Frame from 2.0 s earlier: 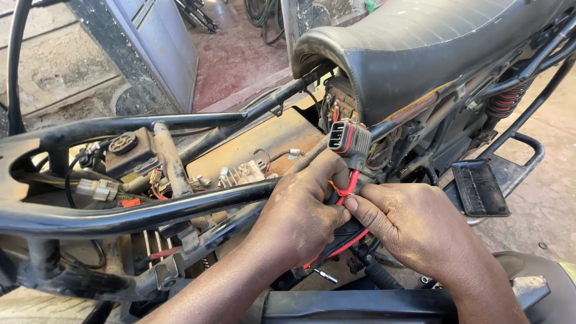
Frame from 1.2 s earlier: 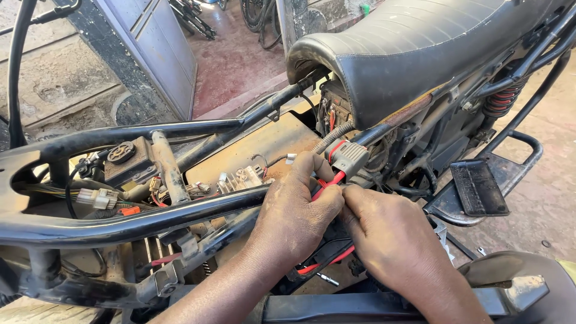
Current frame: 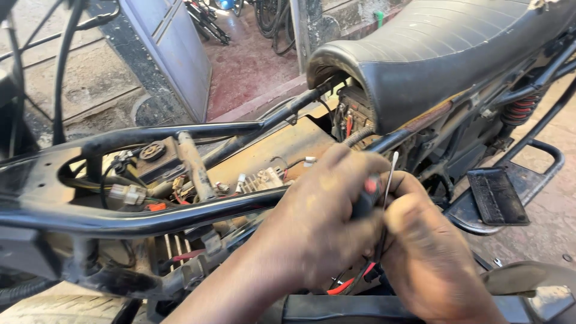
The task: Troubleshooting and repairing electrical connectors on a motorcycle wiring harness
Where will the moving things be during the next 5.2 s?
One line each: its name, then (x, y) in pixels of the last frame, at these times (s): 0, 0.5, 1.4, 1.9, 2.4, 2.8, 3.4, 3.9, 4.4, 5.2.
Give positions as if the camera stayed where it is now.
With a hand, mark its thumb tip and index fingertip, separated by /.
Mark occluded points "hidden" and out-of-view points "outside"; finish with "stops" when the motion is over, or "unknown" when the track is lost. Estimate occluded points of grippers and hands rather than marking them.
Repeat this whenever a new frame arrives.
grey connector with red and black cables: (365, 196) (308, 162) (298, 150) (296, 145) (277, 140) (267, 143) (303, 160) (294, 153) (299, 148) (321, 156)
small black-handled screwdriver: (385, 205) (338, 208) (315, 205) hidden hidden hidden (314, 224) (321, 213) (299, 231) (331, 214)
left hand: (375, 213)/(389, 176) (308, 133)/(310, 144) (328, 145)/(322, 139) (336, 170)/(308, 142) (314, 151)/(286, 136) (309, 155)/(283, 149) (327, 183)/(314, 156) (335, 178)/(300, 152) (331, 161)/(293, 147) (332, 183)/(348, 150)
right hand: (396, 203)/(368, 191) (343, 216)/(329, 186) (321, 205)/(319, 196) (292, 205)/(316, 211) (269, 207)/(283, 213) (263, 229)/(284, 253) (316, 225)/(320, 225) (328, 216)/(333, 215) (299, 233)/(313, 247) (336, 221)/(333, 221)

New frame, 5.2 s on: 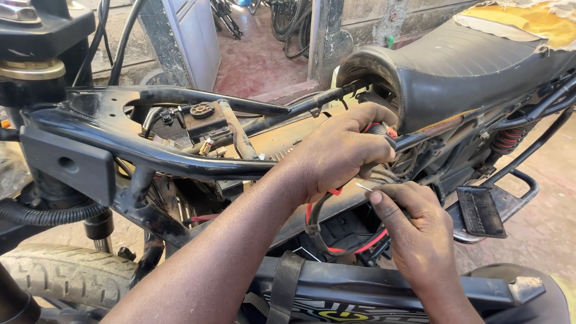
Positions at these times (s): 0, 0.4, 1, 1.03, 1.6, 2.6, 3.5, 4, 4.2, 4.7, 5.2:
grey connector with red and black cables: (378, 134) (369, 159) (369, 167) (368, 168) (387, 150) (382, 136) (368, 140) (379, 135) (386, 143) (392, 143) (403, 154)
small black-handled screwdriver: (369, 190) (358, 194) (349, 198) (347, 198) hidden (370, 206) (339, 224) (369, 217) (361, 212) (358, 215) (352, 216)
left hand: (388, 155)/(399, 133) (375, 159)/(395, 138) (383, 164)/(398, 142) (384, 165)/(397, 142) (410, 174)/(401, 154) (408, 164)/(388, 131) (387, 165)/(376, 139) (411, 157)/(389, 125) (408, 168)/(400, 136) (417, 168)/(411, 134) (427, 180)/(427, 143)
right hand: (375, 195)/(368, 197) (365, 200)/(360, 200) (353, 206)/(351, 200) (355, 204)/(354, 205) (348, 205)/(350, 205) (374, 211)/(375, 233) (345, 243)/(355, 239) (377, 222)/(364, 224) (367, 220)/(354, 214) (366, 226)/(350, 221) (360, 225)/(362, 239)

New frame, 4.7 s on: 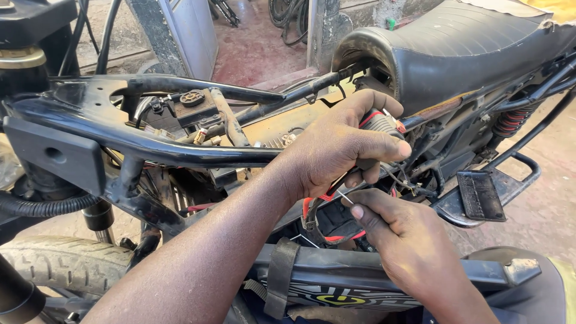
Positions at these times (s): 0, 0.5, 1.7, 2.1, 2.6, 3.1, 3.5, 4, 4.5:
grey connector with red and black cables: (381, 126) (391, 137) (372, 116) (323, 103) (321, 110) (340, 141) (343, 159) (371, 174) (370, 177)
small black-handled screwdriver: (349, 201) (344, 202) (364, 186) (339, 195) (348, 213) (369, 199) (382, 196) (397, 193) (413, 189)
left hand: (405, 150)/(401, 116) (415, 162)/(417, 125) (408, 131)/(371, 115) (343, 109)/(318, 104) (339, 102)/(315, 111) (317, 153)/(364, 136) (339, 173)/(343, 172) (376, 181)/(380, 178) (370, 182)/(387, 175)
right hand: (357, 211)/(342, 207) (352, 210)/(354, 224) (360, 200)/(338, 183) (327, 200)/(308, 202) (320, 227)/(327, 194) (337, 203)/(339, 177) (354, 200)/(348, 181) (390, 203)/(379, 193) (393, 190)/(383, 194)

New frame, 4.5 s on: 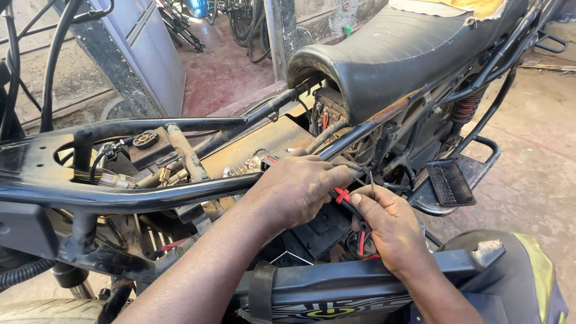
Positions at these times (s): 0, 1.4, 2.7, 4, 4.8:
grey connector with red and black cables: (331, 187) (314, 191) (312, 193) (321, 188) (303, 194)
small black-handled screwdriver: (373, 193) (347, 197) (319, 202) (339, 210) (351, 202)
left hand: (331, 192)/(345, 183) (313, 194)/(308, 187) (306, 178)/(308, 185) (322, 199)/(313, 190) (296, 194)/(303, 201)
right hand: (354, 196)/(347, 201) (346, 197)/(339, 187) (324, 196)/(328, 198) (345, 208)/(344, 210) (356, 199)/(358, 198)

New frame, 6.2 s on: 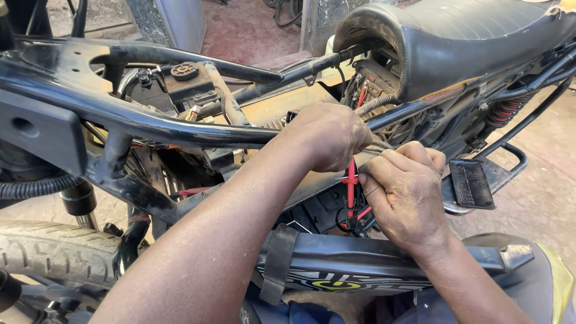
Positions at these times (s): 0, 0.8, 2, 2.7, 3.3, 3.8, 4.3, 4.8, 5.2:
grey connector with red and black cables: (350, 166) (348, 169) (354, 128) (386, 87) (371, 110) (337, 113) (344, 111) (330, 96) (325, 86)
small black-handled screwdriver: (356, 178) (353, 196) (451, 154) (458, 157) (391, 170) (408, 147) (382, 159) (426, 148) (425, 148)
left hand: (344, 147)/(348, 157) (347, 146)/(348, 157) (339, 147)/(363, 117) (364, 106)/(347, 100) (378, 113)/(375, 112) (336, 88)/(353, 102) (344, 90)/(358, 103) (331, 69)/(341, 79) (324, 62)/(326, 76)
right hand: (357, 173)/(362, 178) (357, 194)/(354, 194) (411, 155)/(381, 141) (416, 148)/(400, 128) (381, 181)/(363, 146) (404, 154)/(380, 133) (395, 162)/(362, 151) (430, 138)/(406, 151) (388, 156)/(371, 175)

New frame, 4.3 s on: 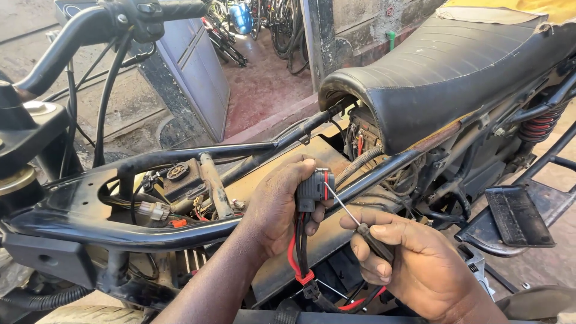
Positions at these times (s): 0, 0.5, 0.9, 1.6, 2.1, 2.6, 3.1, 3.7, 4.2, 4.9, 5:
grey connector with red and black cables: (313, 189) (296, 178) (287, 172) (292, 173) (293, 175) (297, 176) (298, 176) (301, 177) stops
small black-handled screwdriver: (363, 229) (418, 206) (412, 210) (398, 219) (341, 243) (485, 192) (474, 195) (451, 177) (447, 174) stops
left hand: (309, 169)/(326, 179) (291, 155)/(305, 159) (281, 151)/(286, 163) (285, 150)/(290, 161) (290, 152)/(292, 165) (294, 154)/(301, 164) (295, 154)/(299, 165) (299, 155)/(302, 167) (303, 157)/(305, 171) stops
right hand: (377, 232)/(343, 223) (420, 195)/(398, 210) (375, 221)/(365, 239) (401, 197)/(405, 256) (344, 243)/(327, 248) (491, 205)/(470, 195) (471, 193)/(452, 189) (452, 176)/(444, 188) (446, 174)/(443, 194) stops

